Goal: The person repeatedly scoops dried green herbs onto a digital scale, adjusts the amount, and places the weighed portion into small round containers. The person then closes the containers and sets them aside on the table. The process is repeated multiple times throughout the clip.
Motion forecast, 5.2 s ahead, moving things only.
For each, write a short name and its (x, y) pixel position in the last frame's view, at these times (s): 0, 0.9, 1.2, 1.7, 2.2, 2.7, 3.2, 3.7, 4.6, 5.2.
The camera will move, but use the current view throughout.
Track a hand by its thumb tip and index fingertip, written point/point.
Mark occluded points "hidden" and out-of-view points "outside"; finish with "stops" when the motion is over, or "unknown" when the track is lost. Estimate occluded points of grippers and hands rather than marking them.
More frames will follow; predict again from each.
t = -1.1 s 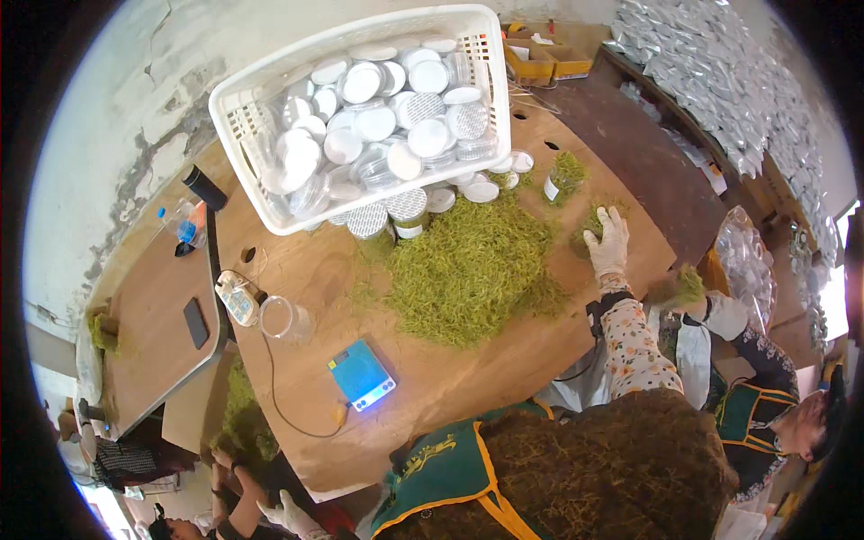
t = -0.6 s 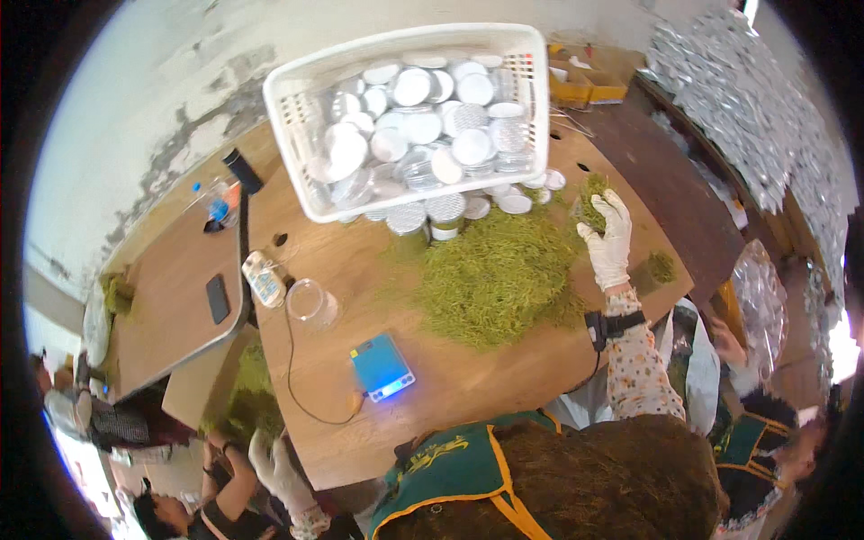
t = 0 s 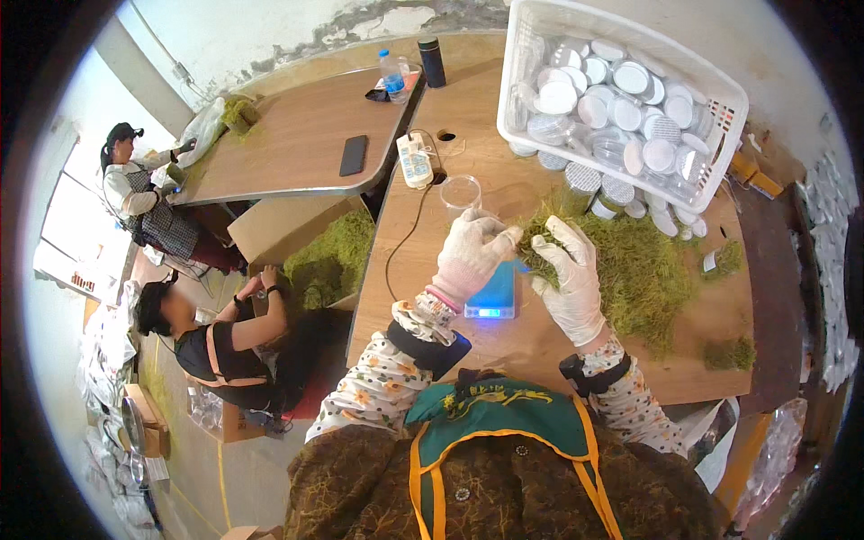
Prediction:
clear plastic jar filled with green herbs: (543, 252) (543, 249) (537, 250) (542, 256) (530, 253) (488, 260) stops
pinch of dried green herbs: hidden hidden hidden hidden hidden hidden hidden hidden (590, 264) (510, 241)
left hand: (513, 236)/(503, 235) (490, 209)/(498, 212) (504, 219)/(508, 221) (524, 230)/(511, 228) (451, 233)/(454, 233) (361, 399)/(363, 403) (383, 423)/(382, 423) (379, 424)/(372, 423) (329, 394)/(331, 395) (488, 297)/(452, 254)
right hand: (538, 278)/(536, 241) (531, 279)/(541, 244) (528, 281)/(535, 246) (532, 280)/(540, 247) (523, 280)/(527, 244) (488, 286)/(483, 252) (494, 294)/(492, 268) (544, 264)/(545, 248) (590, 272)/(589, 258) (512, 250)/(511, 238)

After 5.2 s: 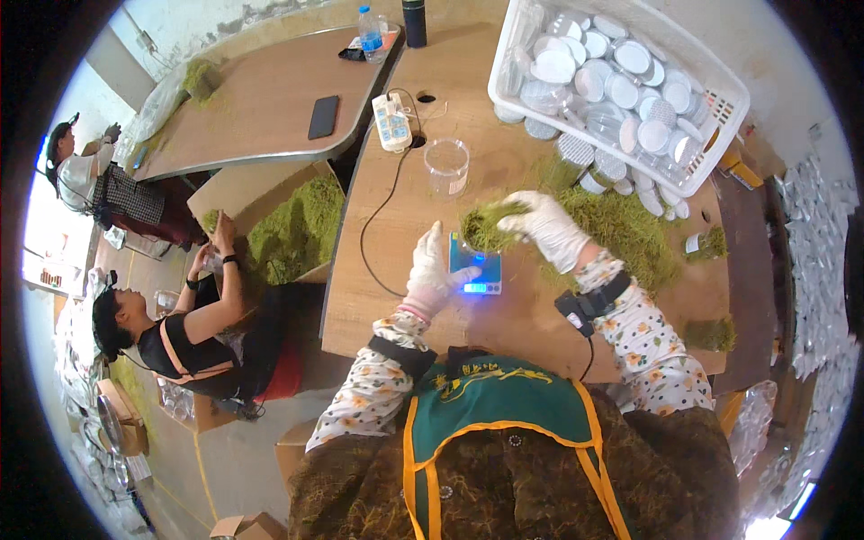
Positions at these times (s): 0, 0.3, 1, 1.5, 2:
pinch of dried green herbs: (501, 212) (472, 220) hidden hidden hidden
left hand: (474, 270)/(435, 224) (493, 260)/(457, 208) (492, 252)/(460, 193) (422, 265)/(378, 219) (405, 287)/(366, 251)
right hand: (504, 222)/(501, 208) (483, 234)/(483, 229) (549, 232)/(538, 205) (562, 249)/(546, 228) (570, 235)/(569, 216)

